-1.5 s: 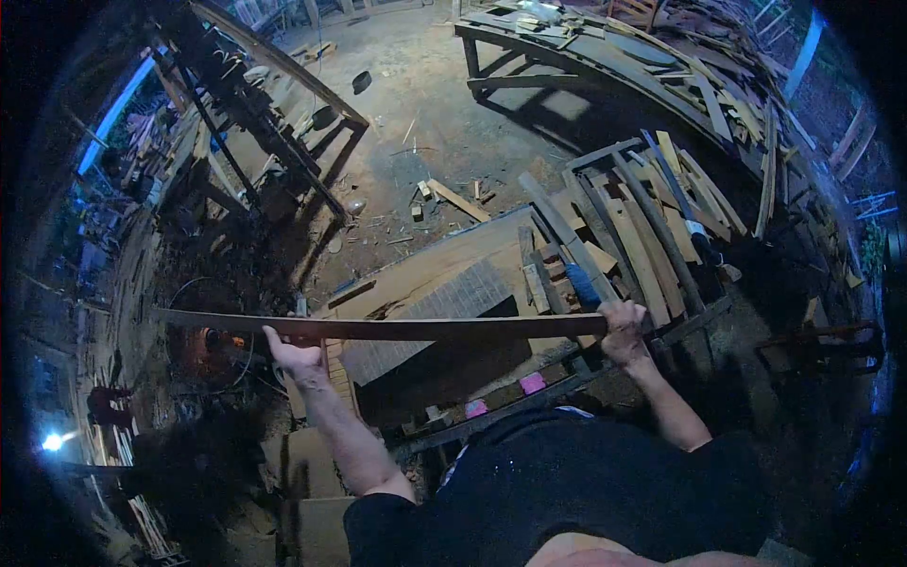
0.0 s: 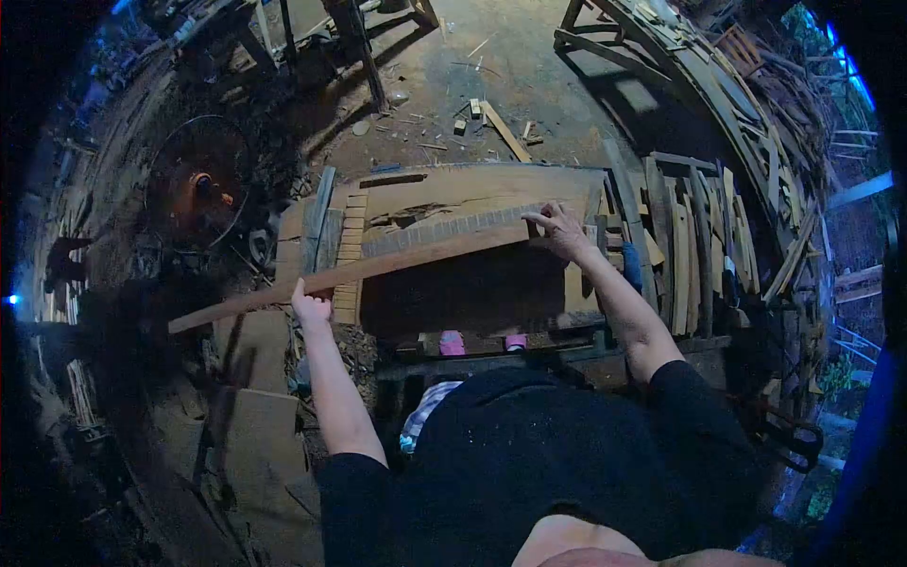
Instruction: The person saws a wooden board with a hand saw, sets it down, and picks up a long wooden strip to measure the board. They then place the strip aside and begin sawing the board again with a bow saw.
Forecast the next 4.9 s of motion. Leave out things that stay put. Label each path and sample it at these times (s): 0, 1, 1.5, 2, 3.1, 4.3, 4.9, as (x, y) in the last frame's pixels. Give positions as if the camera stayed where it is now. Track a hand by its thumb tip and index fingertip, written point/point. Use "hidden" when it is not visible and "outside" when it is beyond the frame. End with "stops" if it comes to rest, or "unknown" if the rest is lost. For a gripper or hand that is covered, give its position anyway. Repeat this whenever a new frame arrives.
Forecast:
long reddish-brown wooden strip: (366, 268) (394, 261) (393, 256) (381, 257) (397, 252) (459, 249) (456, 251)
left hand: (298, 276)/(308, 279) (489, 255)/(484, 229) (507, 241)/(503, 224) (506, 237)/(501, 223) (508, 239)/(501, 230) (511, 247)/(508, 223) (510, 247)/(503, 223)
right hand: (532, 243)/(527, 215) (646, 230)/(658, 203) unknown

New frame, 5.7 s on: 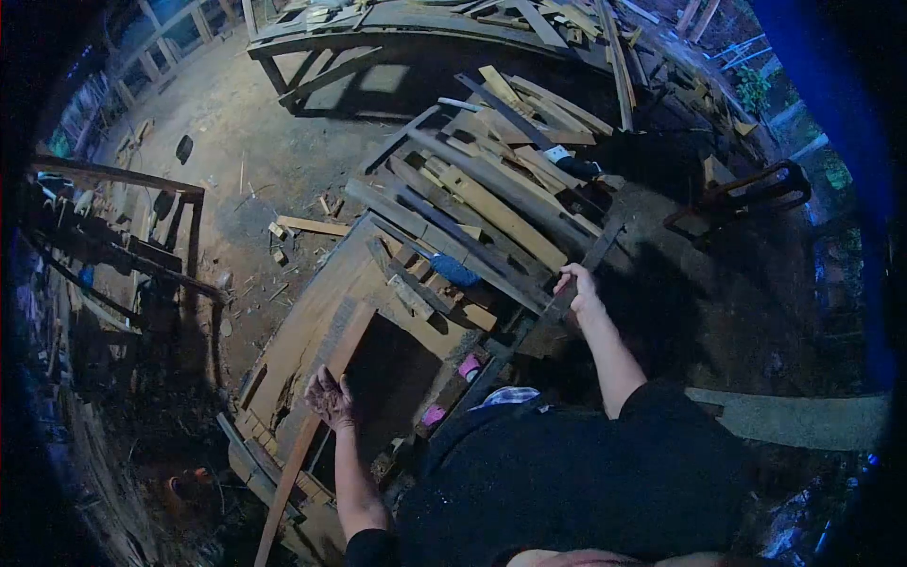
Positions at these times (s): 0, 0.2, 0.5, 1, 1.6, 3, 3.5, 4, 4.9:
long reddish-brown wooden strip: (308, 430) (307, 429) (302, 438) (302, 439) (295, 456) (291, 486) (293, 483) (291, 482) (286, 479)
wooden-framed bow saw: (502, 183) (495, 190) (496, 188) (487, 191) (455, 223) stops
left hand: (344, 377)/(321, 367) (343, 377)/(322, 367) (342, 377)/(321, 368) (341, 378)/(319, 370) (345, 377)/(318, 369) (353, 401)/(325, 382) (358, 402)/(326, 380) (359, 398)/(327, 378) (346, 389)/(324, 373)
right hand: (565, 264)/(569, 272) (557, 273)/(561, 281) (555, 274)/(563, 279) (558, 269)/(584, 268) (381, 343)/(365, 325) (362, 365)/(342, 354) (363, 368)/(341, 353) (361, 357)/(343, 352) (349, 359)/(343, 346)

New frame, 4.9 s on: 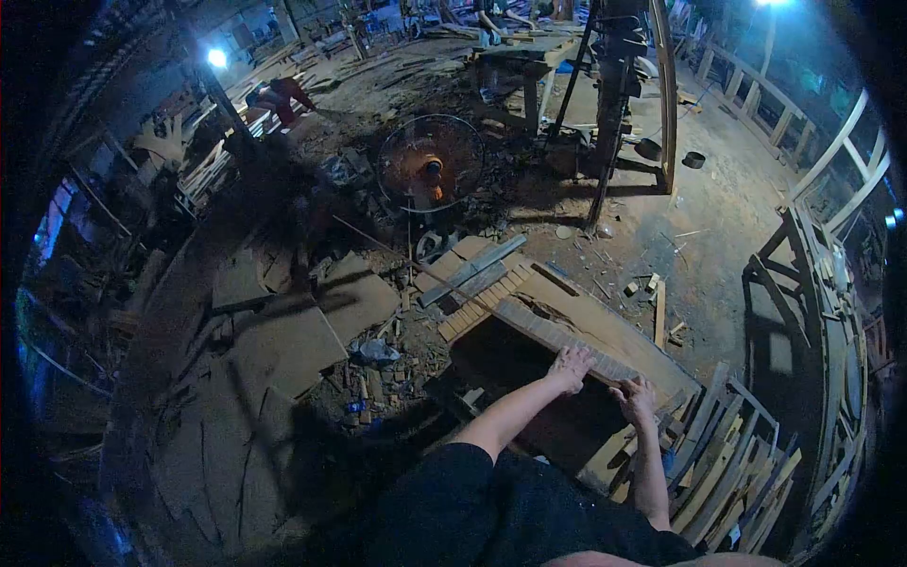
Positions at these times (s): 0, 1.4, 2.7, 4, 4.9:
long reddish-brown wooden strip: (485, 308) (487, 309) (487, 316) (495, 318) (521, 327)
right hand: (612, 391)/(619, 384) (613, 392)/(620, 384) (611, 404)/(617, 386) (617, 393)/(622, 378) (653, 452)/(663, 446)

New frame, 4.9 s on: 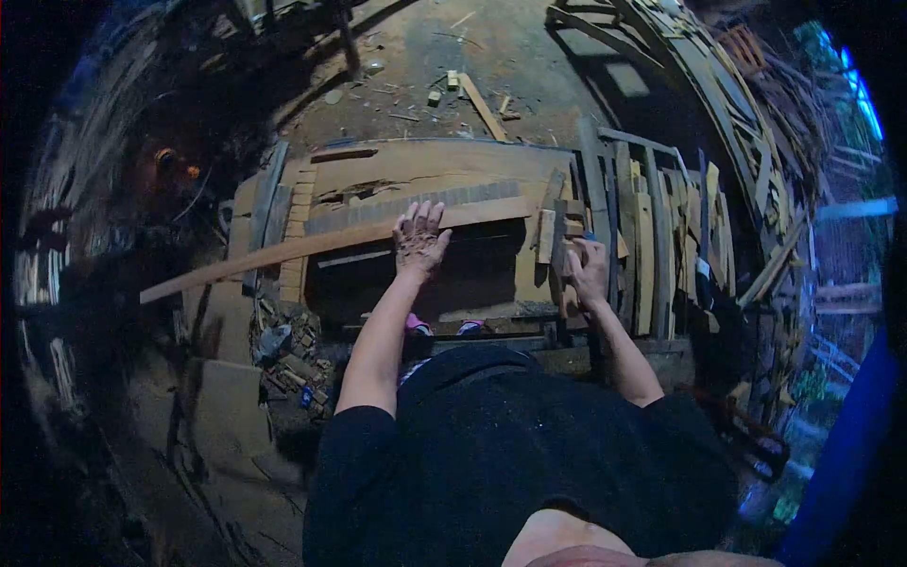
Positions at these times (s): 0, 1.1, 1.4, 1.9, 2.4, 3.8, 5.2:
long reddish-brown wooden strip: (340, 238) (378, 230) (380, 231) (389, 228) (376, 231) (343, 236) (354, 226)
wooden-framed bow saw: (660, 241) (673, 239) (678, 237) (681, 237) (689, 229) (503, 211) (476, 257)
left hand: (447, 235)/(440, 205) (444, 229)/(442, 202) (445, 230)/(443, 203) (449, 230)/(445, 203) (451, 197)/(437, 187) (435, 191)/(434, 199) (431, 195)/(429, 202)
right hand: (572, 252)/(578, 241) (651, 335)/(636, 335) (661, 333)/(643, 330) (651, 329)/(643, 339) (664, 324)/(656, 332) (525, 335)/(520, 335) (486, 362)/(489, 349)

